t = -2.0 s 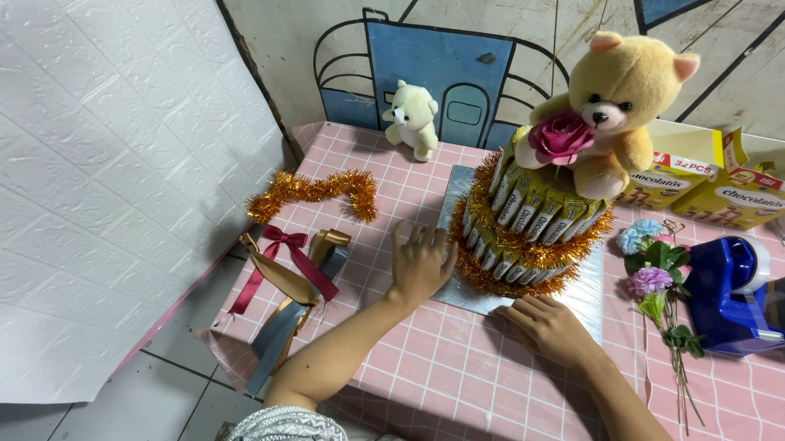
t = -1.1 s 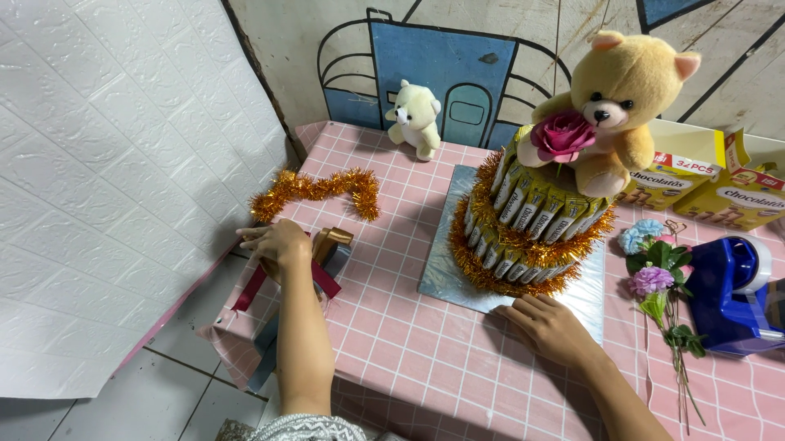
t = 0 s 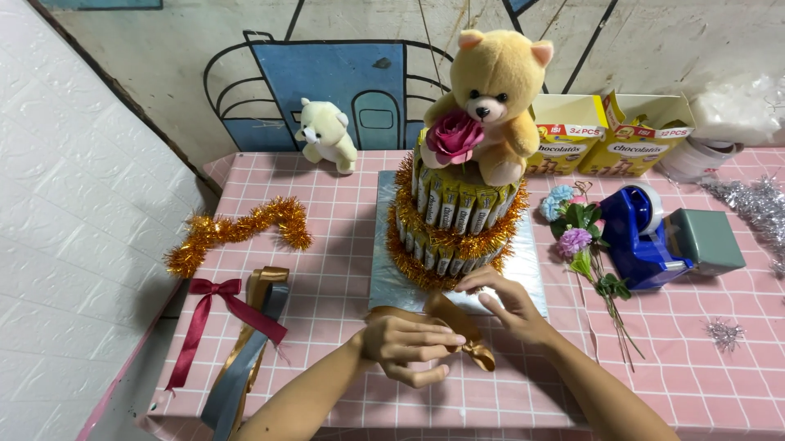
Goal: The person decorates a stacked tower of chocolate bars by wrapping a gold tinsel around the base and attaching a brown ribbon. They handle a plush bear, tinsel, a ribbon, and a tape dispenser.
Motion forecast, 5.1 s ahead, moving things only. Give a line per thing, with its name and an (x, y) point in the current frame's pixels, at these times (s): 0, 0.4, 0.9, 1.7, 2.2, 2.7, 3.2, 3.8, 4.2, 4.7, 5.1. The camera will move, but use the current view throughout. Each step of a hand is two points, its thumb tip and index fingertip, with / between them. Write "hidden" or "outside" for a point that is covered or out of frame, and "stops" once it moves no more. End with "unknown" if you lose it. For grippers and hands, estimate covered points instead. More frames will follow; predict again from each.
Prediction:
golden-brown satin ribbon bow: (464, 339) (459, 339) (446, 302) (443, 301) (448, 302) (439, 306) (439, 295) (452, 305) (453, 303) (457, 302) (453, 309)
chocolate bar tower with teddy bear on silver board: (460, 200) (460, 200) (460, 200) (460, 200) (460, 200) (441, 199) (447, 188) stops
left hand: (447, 364)/(441, 370) (457, 322)/(452, 311) (451, 290)/(450, 281) (443, 277)/(442, 275) (445, 280)/(445, 283) (439, 283)/(432, 281) (439, 269)/(436, 271) (461, 285)/(458, 272) (455, 284)/(450, 277) (449, 279)/(442, 276) (462, 295)/(459, 285)
right hand: (479, 295)/(460, 290) (461, 338)/(448, 325) (456, 298)/(459, 292) (450, 300)/(478, 297) (500, 250)/(515, 263) (499, 260)/(505, 274) (494, 248)/(512, 263) (466, 286)/(466, 264) (461, 291)/(466, 259) (466, 284)/(468, 271) (462, 291)/(462, 284)

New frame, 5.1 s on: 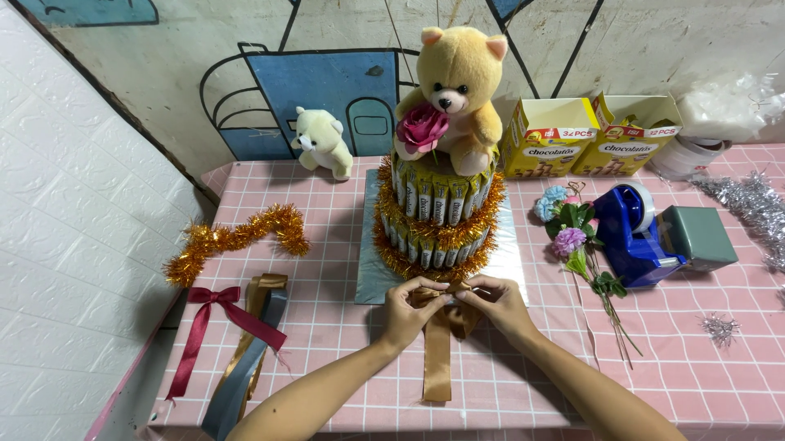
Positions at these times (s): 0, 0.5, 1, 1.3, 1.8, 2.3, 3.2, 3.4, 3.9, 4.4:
golden-brown satin ribbon bow: (445, 314) (440, 302) (445, 318) (450, 291) (450, 291) (452, 289) (458, 264) (452, 261) (465, 256) (457, 263)
left hand: (455, 298)/(452, 289) (439, 285)/(433, 273) (461, 313)/(451, 287) (449, 295)/(444, 303) (444, 298)/(442, 296) (440, 288)/(431, 292) (473, 251)/(470, 245) (466, 249)/(462, 240) (460, 238)/(459, 238) (478, 266)/(477, 254)
right hand: (455, 295)/(455, 288) (454, 305)/(453, 286) (451, 311)/(448, 298) (461, 287)/(467, 274) (454, 305)/(454, 279) (465, 289)/(469, 277) (473, 273)/(474, 260) (468, 264)/(470, 256) (461, 277)/(461, 271) (463, 251)/(465, 237)

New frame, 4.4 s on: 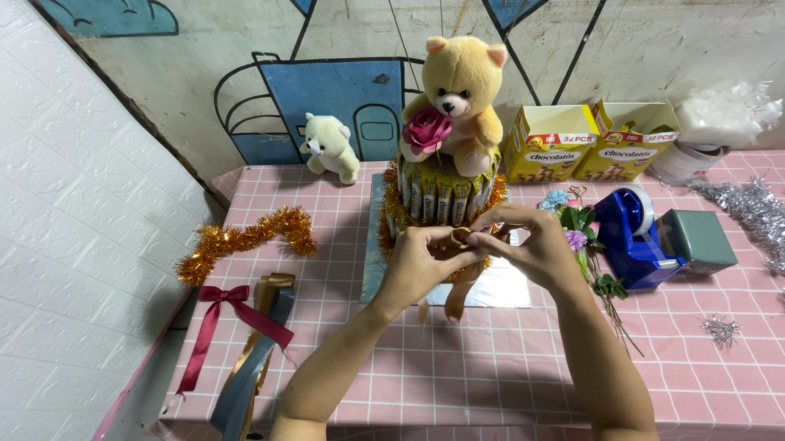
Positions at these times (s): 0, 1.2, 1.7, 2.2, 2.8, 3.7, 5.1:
golden-brown satin ribbon bow: (460, 254) (468, 254) (471, 262) (471, 248) (476, 261) (483, 303) (472, 267)
left hand: (480, 255)/(479, 244) (470, 261)/(465, 259) (477, 274)/(470, 270) (479, 258)/(472, 233) (474, 263)/(470, 256) (479, 281)/(492, 272) (469, 271)/(463, 260)
right hand: (466, 243)/(468, 230) (472, 255)/(472, 254) (479, 258)/(479, 260) (489, 250)/(485, 213) (493, 261)/(496, 215) (489, 270)/(468, 236) (471, 270)/(475, 265)

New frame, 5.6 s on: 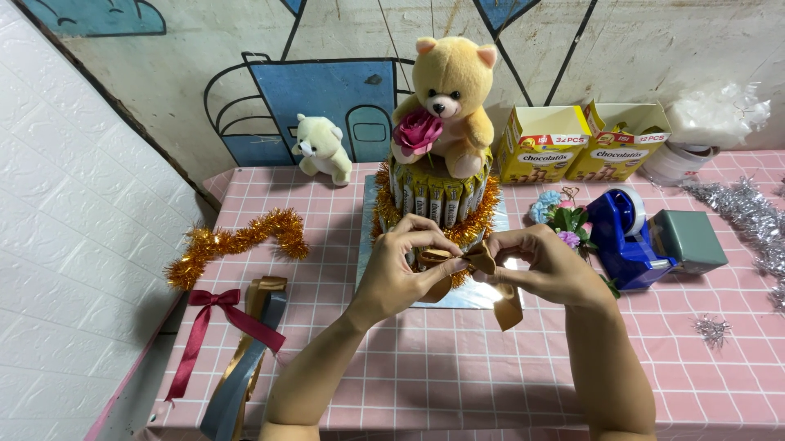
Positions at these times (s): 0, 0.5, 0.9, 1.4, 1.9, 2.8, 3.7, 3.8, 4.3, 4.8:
golden-brown satin ribbon bow: (470, 265) (456, 248) (463, 243) (454, 243) (457, 241) (468, 259) (449, 201) (450, 202) (451, 202) (490, 218)
left hand: (462, 266)/(457, 258) (454, 238)/(451, 241) (451, 242)/(450, 250) (454, 246)/(452, 238) (454, 236)/(454, 232) (457, 244)/(455, 233) (416, 198)/(426, 179) (420, 203)/(424, 179) (438, 215)/(444, 184) (396, 189)/(381, 144)
right hand: (473, 278)/(481, 279) (465, 265)/(466, 253) (463, 259)/(447, 243) (464, 254)/(457, 244) (476, 276)/(481, 294) (467, 276)/(471, 230) (475, 221)/(464, 185) (475, 220)/(464, 185) (474, 221)/(464, 184) (515, 195)/(525, 181)

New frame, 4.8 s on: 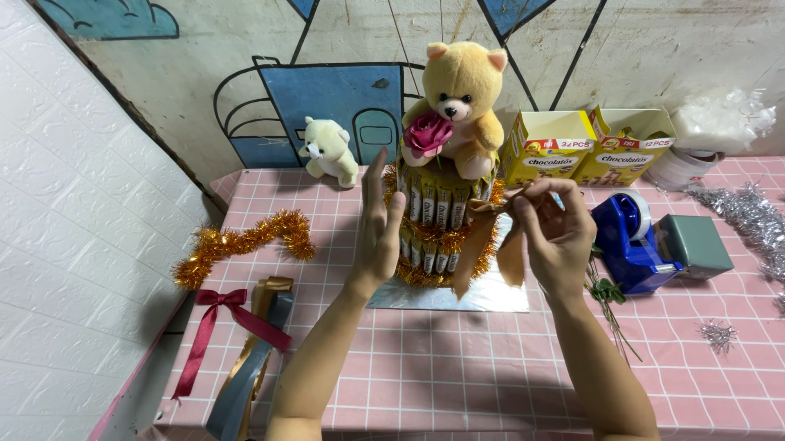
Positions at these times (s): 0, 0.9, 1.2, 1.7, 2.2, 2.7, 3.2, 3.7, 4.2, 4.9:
golden-brown satin ribbon bow: (493, 223) (508, 254) (513, 260) (479, 257) (466, 214) (483, 215) (484, 211) stops
chocolate bar tower with teddy bear on silver board: (445, 200) (457, 212) (461, 216) (466, 211) stops
left hand: (400, 194)/(385, 149) (397, 200)/(405, 168) (415, 209)/(414, 171) (475, 260)/(465, 224) (441, 208)/(438, 202) (468, 230)/(473, 209) (470, 236)/(476, 209) (470, 237)/(474, 209) (464, 236)/(469, 213) (463, 233)/(471, 212)
right hand: (518, 201)/(527, 187) (507, 228)/(511, 166) (510, 229)/(513, 167) (503, 228)/(504, 225) (496, 216)/(484, 201) (512, 210)/(494, 196) (514, 204)/(496, 187) (502, 210)/(486, 198) (498, 212)/(483, 201) (519, 262)/(520, 259)

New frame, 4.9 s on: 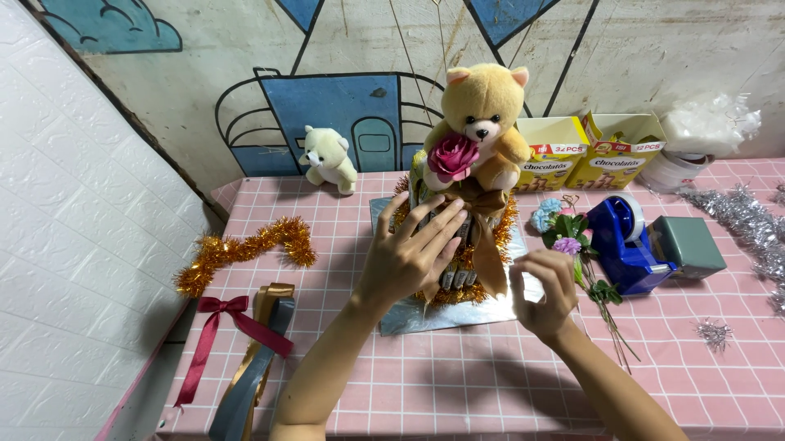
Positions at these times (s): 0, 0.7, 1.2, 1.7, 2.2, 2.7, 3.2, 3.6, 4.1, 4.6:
golden-brown satin ribbon bow: (477, 214) (478, 210) (476, 208) (474, 207) (473, 208) (474, 207) (475, 209) (475, 208) (468, 198) (467, 196)
left hand: (457, 238)/(465, 217) (456, 234)/(464, 214) (455, 232)/(463, 211) (447, 229)/(460, 209) stops
right hand: (513, 266)/(514, 263) (661, 255)/(666, 254) (651, 252)/(658, 262) (663, 256)/(665, 269) (658, 265)/(665, 281) (664, 278)/(671, 292) (702, 279)/(704, 295) (554, 261)/(557, 230) (480, 237)/(471, 196) (486, 241)/(467, 198)

